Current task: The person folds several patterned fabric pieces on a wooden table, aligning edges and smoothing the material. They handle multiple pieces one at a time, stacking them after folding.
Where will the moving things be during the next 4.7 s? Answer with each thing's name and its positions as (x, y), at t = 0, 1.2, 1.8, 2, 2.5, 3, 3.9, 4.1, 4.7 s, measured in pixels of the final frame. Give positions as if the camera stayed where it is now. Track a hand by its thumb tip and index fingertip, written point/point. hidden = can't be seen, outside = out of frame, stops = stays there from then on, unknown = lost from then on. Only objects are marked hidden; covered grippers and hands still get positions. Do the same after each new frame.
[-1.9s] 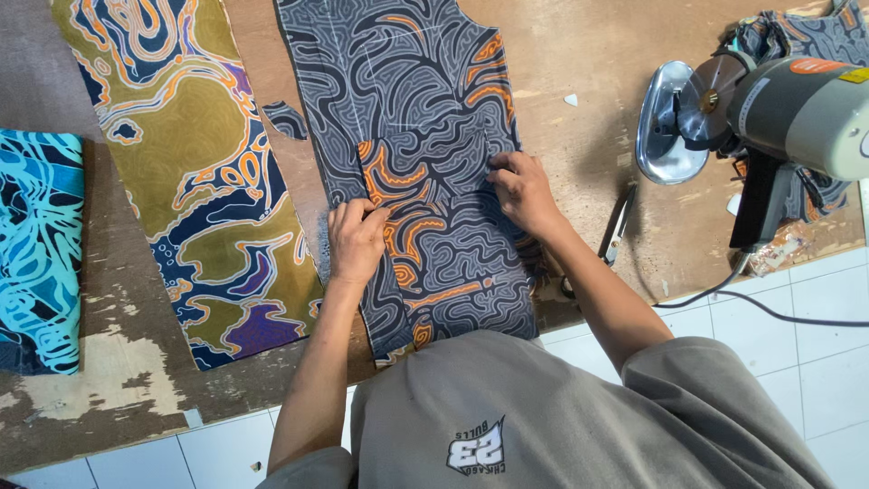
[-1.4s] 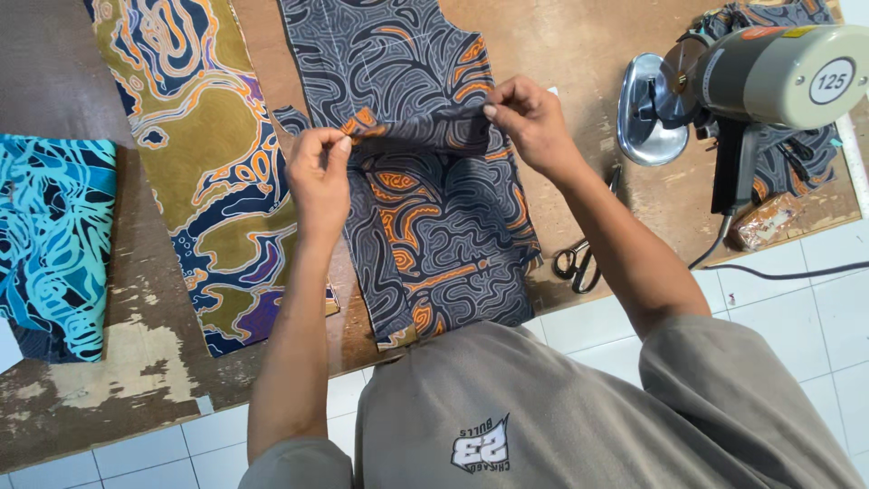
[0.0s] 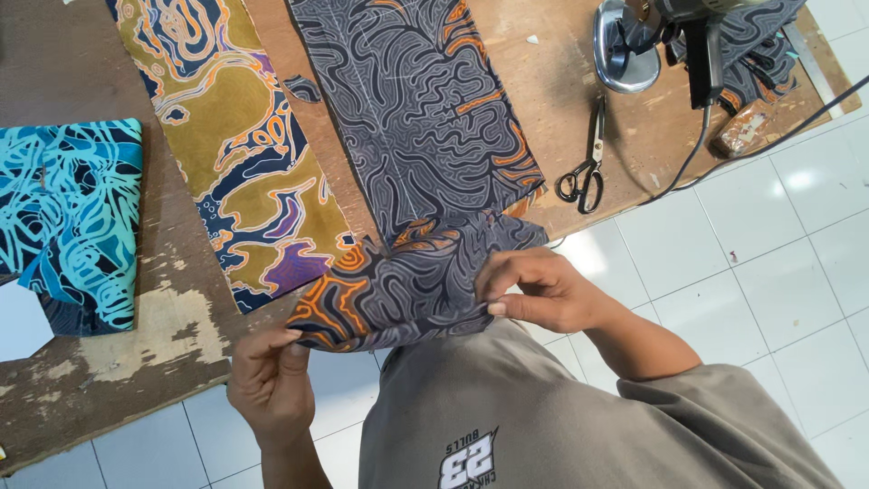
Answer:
gray and orange patterned fabric piece: (407, 288) (434, 119) (439, 156) (441, 154) (452, 158) (464, 160) (463, 199) (486, 191) (537, 164)
left hand: (300, 342)/(288, 334) (318, 34)/(311, 11) (396, 168)/(361, 147) (418, 195)/(389, 173) (426, 181)/(419, 168) (430, 191)/(426, 183) (405, 200)/(395, 181) (414, 188)/(404, 164) (452, 157)/(444, 125)
right hand: (494, 308)/(498, 304) outside (490, 152)/(488, 129) (498, 164)/(500, 140) (499, 154)/(493, 143) (525, 152)/(522, 143) (530, 161)/(526, 140) (557, 148)/(556, 125) (638, 120)/(652, 102)

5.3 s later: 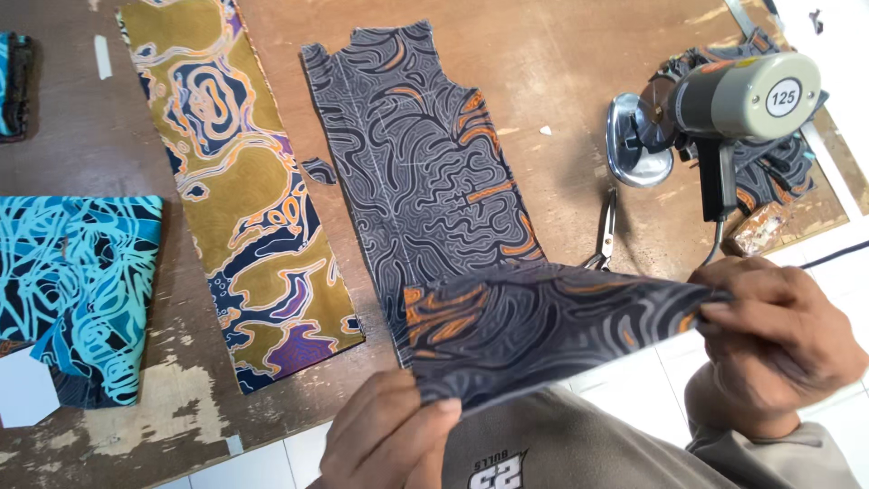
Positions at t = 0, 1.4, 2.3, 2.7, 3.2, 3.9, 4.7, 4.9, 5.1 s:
gray and orange patterned fabric piece: (543, 326) (467, 220) (459, 224) (453, 217) (456, 218) (454, 224) stops
left hand: (451, 413)/(447, 405) (373, 189)/(370, 190) (373, 142)/(369, 143) (374, 178)/(374, 176) (370, 144)/(366, 145) (372, 153)/(368, 154) stops
right hand: (713, 314)/(723, 301) (498, 150)/(504, 147) (447, 119)/(449, 113) (474, 181)/(471, 176) (450, 121)/(450, 114) (451, 127)/(446, 123) (451, 137)/(451, 132) (449, 127)/(447, 122) (450, 128)/(449, 122)

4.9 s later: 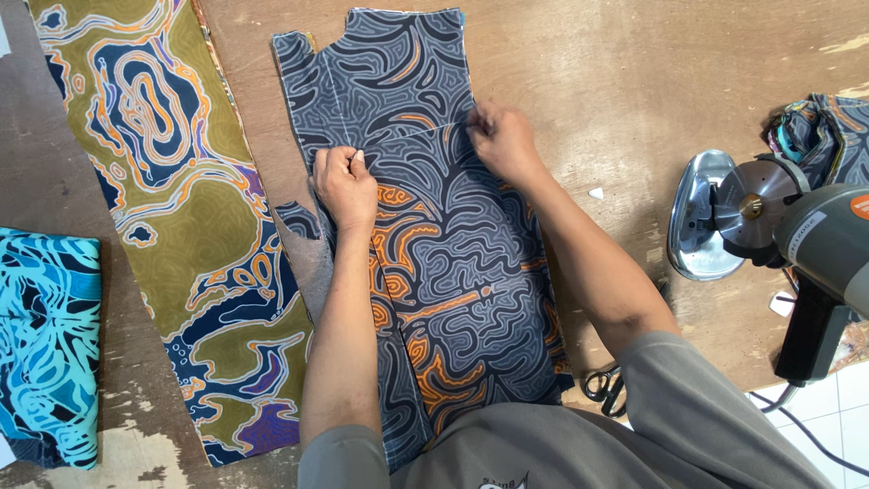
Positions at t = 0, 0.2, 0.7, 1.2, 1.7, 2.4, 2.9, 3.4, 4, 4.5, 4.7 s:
gray and orange patterned fabric piece: (462, 278) (459, 277) (465, 290) (471, 335) (469, 380) (435, 409) outside outside outside outside outside
left hand: (360, 154)/(356, 157) (361, 151)/(354, 153) (381, 188)/(375, 189) (420, 337)/(414, 334) (413, 392)/(403, 390) (288, 326)/(281, 331) outside outside outside outside outside
right hand: (473, 130)/(471, 123) (474, 126)/(474, 116) (487, 148)/(488, 147) (547, 280)/(539, 277) (565, 338)/(565, 333) (547, 283)/(562, 288) outside outside outside outside outside/(210, 487)

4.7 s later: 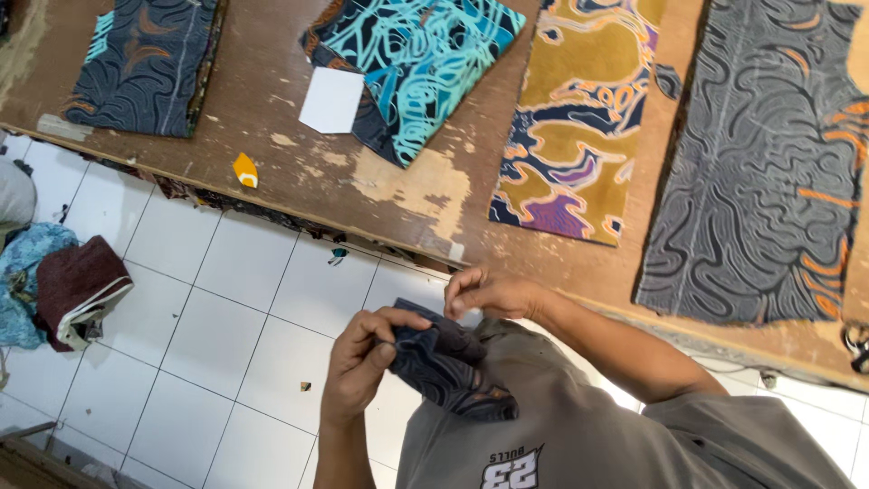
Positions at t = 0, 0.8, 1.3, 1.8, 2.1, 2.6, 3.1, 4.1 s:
gray and orange patterned fabric piece: (448, 364) (311, 223) (305, 220) (312, 208) (315, 215) (306, 239) (314, 202) (364, 174)
white paper pocket template: (331, 101) (331, 101) (342, 64) (428, 131) (446, 173) (353, 96) stops
large turquoise patterned fabric stack: (414, 65) (380, 1) outside outside stops
left hand: (390, 343)/(388, 344) (278, 232)/(272, 239) (280, 238)/(277, 232) (282, 227)/(278, 223) (287, 223)/(285, 227) (283, 211)/(279, 211) (298, 166)/(294, 161) (329, 209)/(333, 206)
right hand: (456, 304)/(444, 299) (435, 133)/(431, 112) (399, 121)/(395, 66) (484, 146)/(487, 133) (485, 196)/(496, 170) (354, 248)/(340, 241) (354, 221)/(354, 210) (376, 87)/(368, 65)

